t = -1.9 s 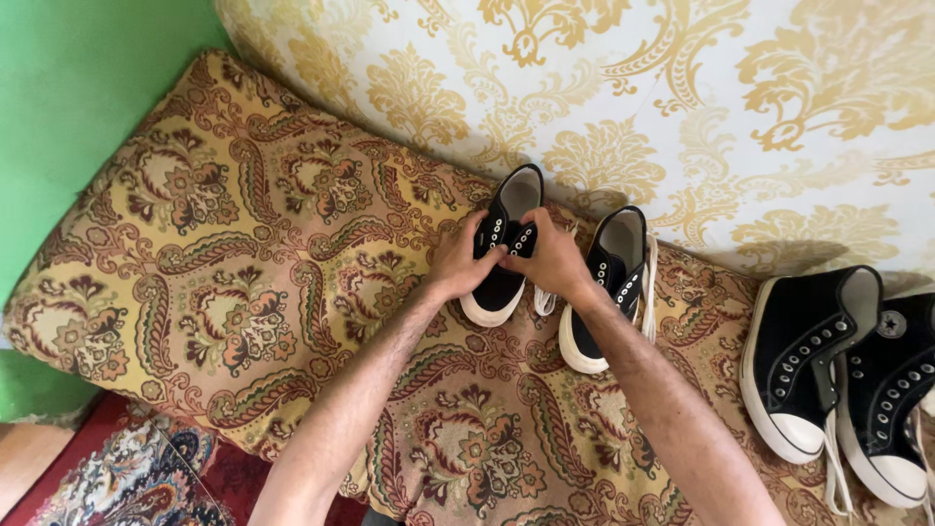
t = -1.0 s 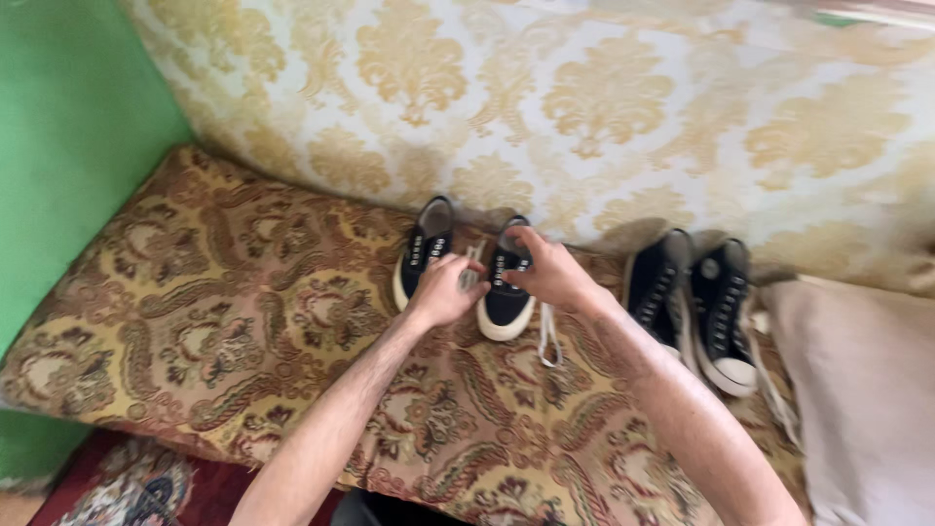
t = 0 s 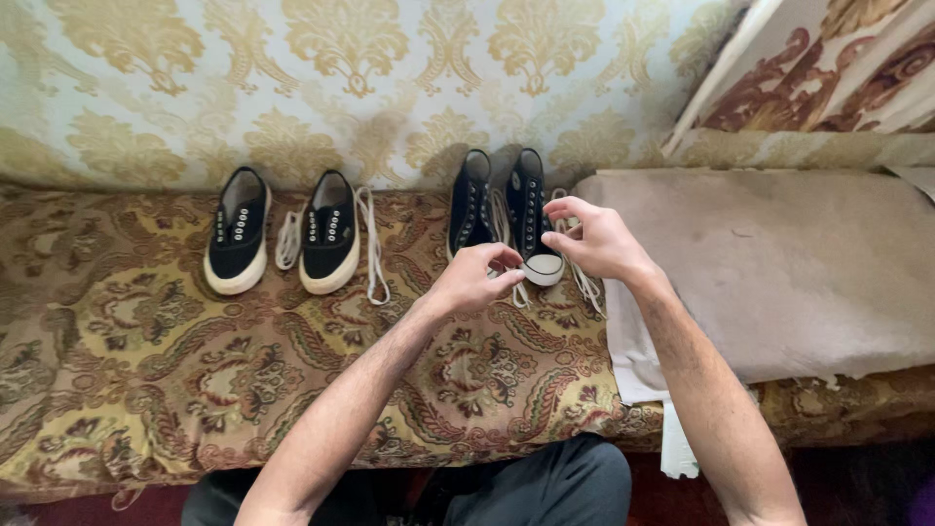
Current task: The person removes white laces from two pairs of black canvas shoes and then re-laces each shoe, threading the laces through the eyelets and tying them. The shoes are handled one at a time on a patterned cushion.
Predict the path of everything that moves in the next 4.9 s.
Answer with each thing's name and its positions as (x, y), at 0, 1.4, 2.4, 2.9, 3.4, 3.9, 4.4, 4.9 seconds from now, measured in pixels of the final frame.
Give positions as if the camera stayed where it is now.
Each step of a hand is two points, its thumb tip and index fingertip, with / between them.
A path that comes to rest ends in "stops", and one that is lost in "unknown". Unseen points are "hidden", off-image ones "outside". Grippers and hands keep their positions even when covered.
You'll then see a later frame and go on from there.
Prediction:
white shoelace: (581, 270) (575, 222) (581, 212) (584, 208) (588, 205) (597, 201) (588, 215) (561, 237)
left hand: (521, 277)/(517, 262) (572, 214)/(567, 205) (587, 217)/(581, 196) (598, 214)/(587, 192) (601, 197)/(602, 188) (615, 186)/(612, 194) (585, 192)/(578, 201) (538, 256)/(527, 251)
right hand: (545, 239)/(548, 210) (580, 230)/(581, 217) (586, 208)/(585, 201) (600, 193)/(596, 186) (624, 178)/(621, 173) (628, 185)/(625, 175) (619, 200)/(617, 200) (560, 244)/(561, 243)

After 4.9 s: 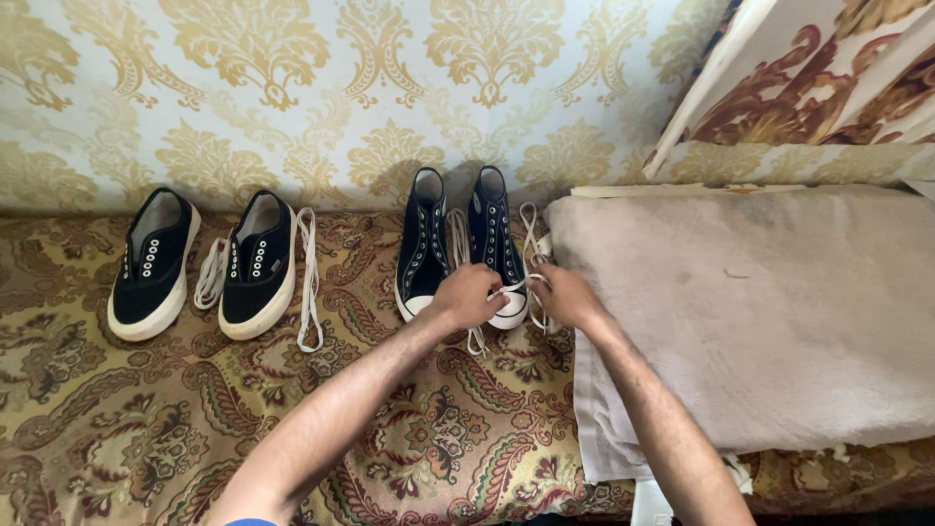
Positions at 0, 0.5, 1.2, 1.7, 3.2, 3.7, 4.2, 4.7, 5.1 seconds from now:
white shoelace: (533, 278) (533, 270) (538, 278) (545, 280) (553, 280) (549, 280) (542, 275) (542, 275) (556, 272)
left hand: (506, 300)/(495, 293) (477, 299)/(474, 270) (458, 289)/(453, 251) (455, 293)/(446, 245) (449, 273)/(456, 265) (471, 299)/(477, 295) (450, 320)/(475, 330) (485, 311)/(475, 300) (533, 266)/(492, 229)
right hand: (532, 286)/(535, 282) (503, 289)/(529, 258) (471, 279)/(474, 266) (472, 270)/(471, 267) (486, 313)/(486, 305) (485, 326)/(481, 318) (489, 323)/(489, 318) (551, 263)/(551, 263) (580, 257)/(573, 262)

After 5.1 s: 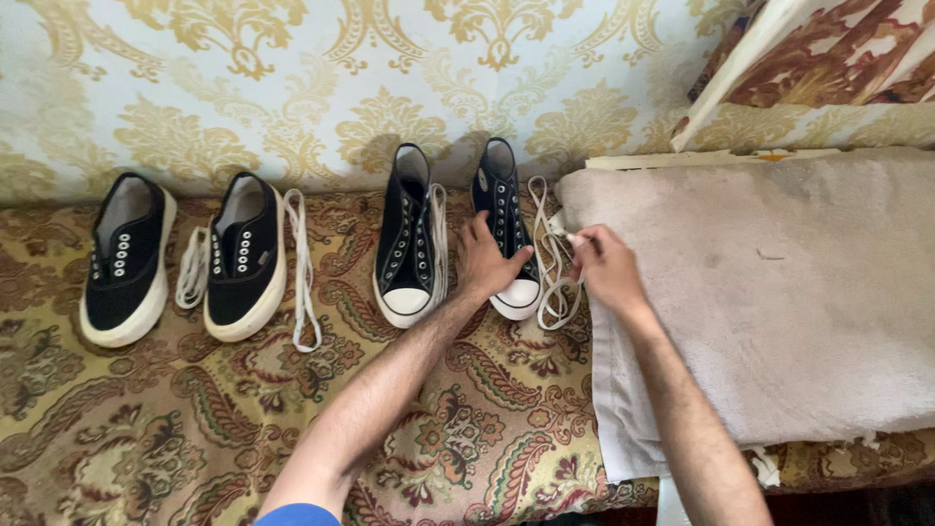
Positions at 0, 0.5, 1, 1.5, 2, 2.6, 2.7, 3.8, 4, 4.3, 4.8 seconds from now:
black high-top canvas shoe: (505, 228) (502, 225) (497, 226) (497, 231) (520, 265) (541, 310) (546, 311) (555, 320) stops
white shoelace: (554, 260) (540, 255) (534, 257) (547, 269) (574, 288) (590, 330) (596, 332) (668, 393) (679, 396) (663, 375) (626, 355)
left hand: (528, 253)/(481, 212) (527, 254)/(473, 211) (521, 259)/(462, 216) (510, 268)/(461, 221) (511, 297)/(494, 253) (533, 338)/(513, 282) (548, 336)/(533, 284) (661, 326)/(661, 319) (679, 329)/(658, 313) (689, 273)/(667, 254) (612, 279)/(600, 268)
right hand: (581, 244)/(572, 249) (550, 251)/(554, 246) (533, 263)/(544, 254) (560, 268)/(564, 268) (591, 296)/(592, 298) (601, 314)/(605, 307) (611, 313)/(613, 307) (698, 339)/(700, 327) (707, 332)/(715, 323) (712, 287)/(721, 282) (654, 295)/(660, 281)

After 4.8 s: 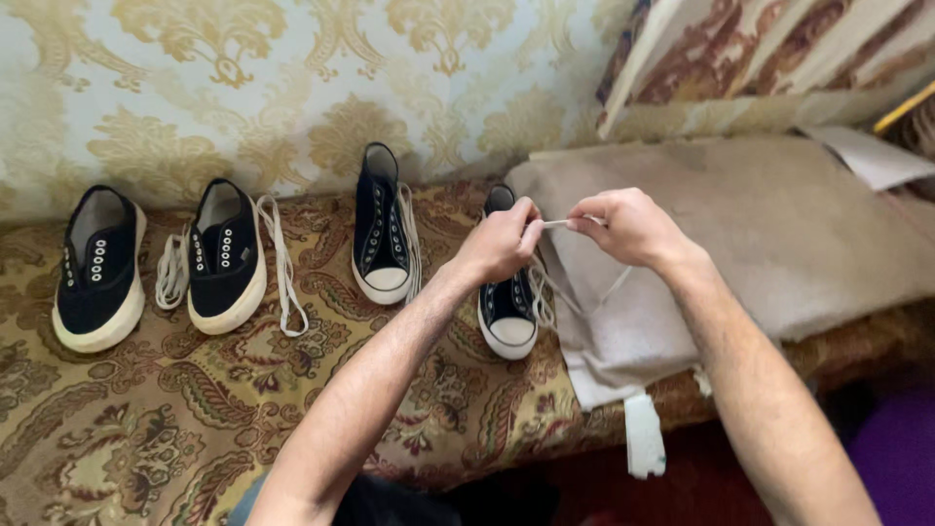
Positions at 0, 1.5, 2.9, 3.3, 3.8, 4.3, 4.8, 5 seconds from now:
white shoelace: (558, 278) (544, 316) (538, 299) (536, 300) (542, 314) (540, 313) (532, 296) (528, 279)
left hand: (540, 223)/(532, 220) (504, 320)/(504, 306) (517, 319)/(517, 309) (513, 310)/(508, 303) (519, 290)/(513, 284) (510, 304)/(503, 282) (496, 319)/(476, 301) (490, 313)/(474, 309)
right hand: (569, 226)/(572, 218) (520, 287)/(516, 280) (535, 315)/(533, 313) (532, 311)/(527, 303) (524, 298)/(517, 283) (524, 293)/(523, 285) (527, 252)/(522, 251) (554, 219)/(546, 218)

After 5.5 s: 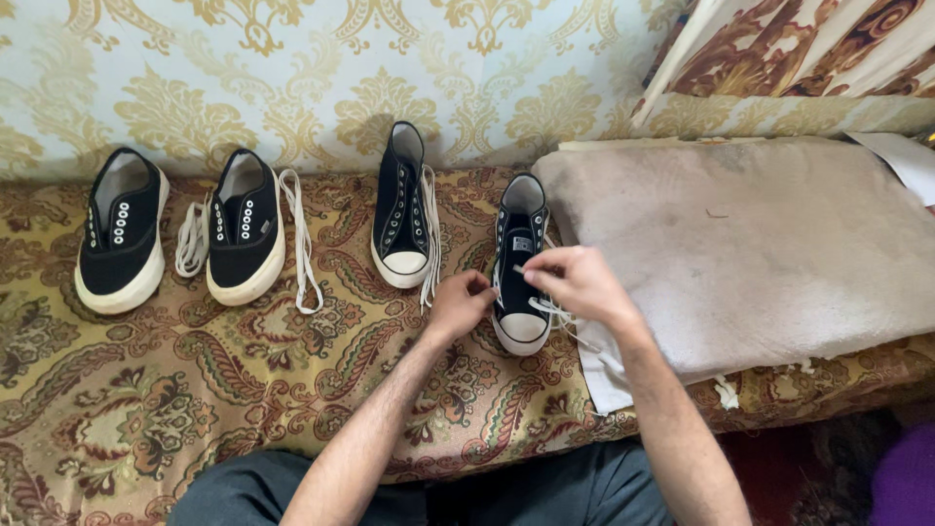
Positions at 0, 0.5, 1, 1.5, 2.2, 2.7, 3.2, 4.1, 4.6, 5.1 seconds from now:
black high-top canvas shoe: (522, 264) (523, 267) (529, 267) (527, 267) (518, 291) stops
white shoelace: (555, 308) (550, 276) (564, 273) (504, 280) (490, 290) (479, 273) (483, 285) (503, 262) (520, 294) (571, 287)
left hand: (495, 290)/(490, 292) (498, 293)/(493, 296) (506, 304)/(504, 294) (494, 255)/(488, 257) (437, 250)/(439, 252) (458, 275)/(459, 273) (476, 280)/(477, 284) (469, 234)/(471, 241) (481, 236)/(480, 240) (546, 204)/(557, 191)
right hand: (528, 278)/(526, 268) (516, 306)/(515, 302) (520, 303)/(520, 302) (514, 291)/(506, 276) (503, 262)/(494, 255) (472, 213)/(452, 212) (471, 221)/(453, 213) (531, 317)/(529, 312) (555, 286)/(549, 278) (611, 213)/(602, 201)

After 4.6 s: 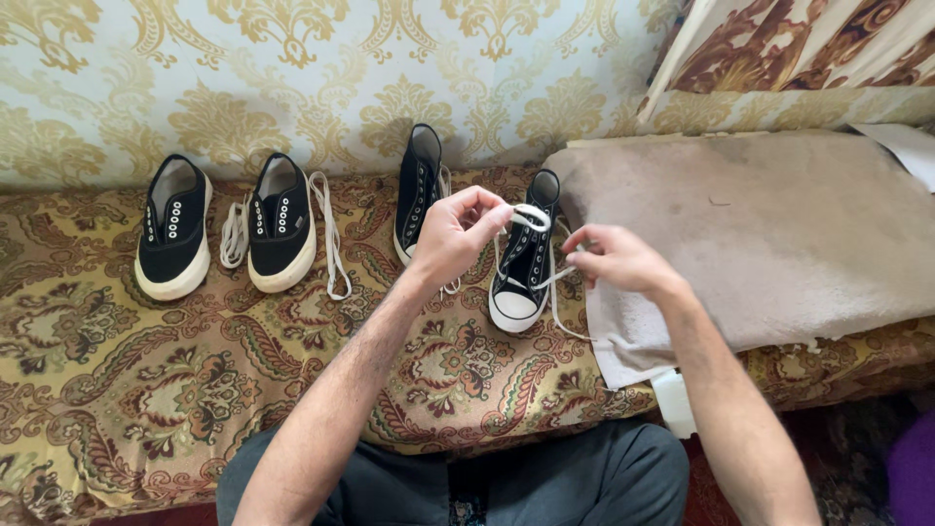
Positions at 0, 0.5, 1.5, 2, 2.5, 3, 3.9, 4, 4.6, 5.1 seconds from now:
black high-top canvas shoe: (526, 253) (526, 253) (526, 253) (550, 254) (561, 246) stops
white shoelace: (541, 266) (587, 250) (598, 242) (580, 254) (576, 278) (559, 271) (578, 252) (580, 250) (593, 227) (626, 201)
left hand: (507, 212)/(506, 216) (564, 178)/(574, 167) (573, 221)/(570, 202) (525, 286)/(527, 275) (521, 262)/(523, 262) (520, 242)/(529, 237) (532, 198)/(541, 193) (535, 193)/(542, 188) (540, 185)/(548, 182) (620, 243)/(622, 242)
right hand: (570, 260)/(565, 255) (620, 184)/(612, 175) (613, 196)/(605, 197) (626, 198)/(612, 195) (589, 232)/(581, 233) (566, 254)/(560, 254) (619, 205)/(609, 204) (615, 203)/(606, 202) (638, 159)/(626, 158) (685, 135)/(674, 136)

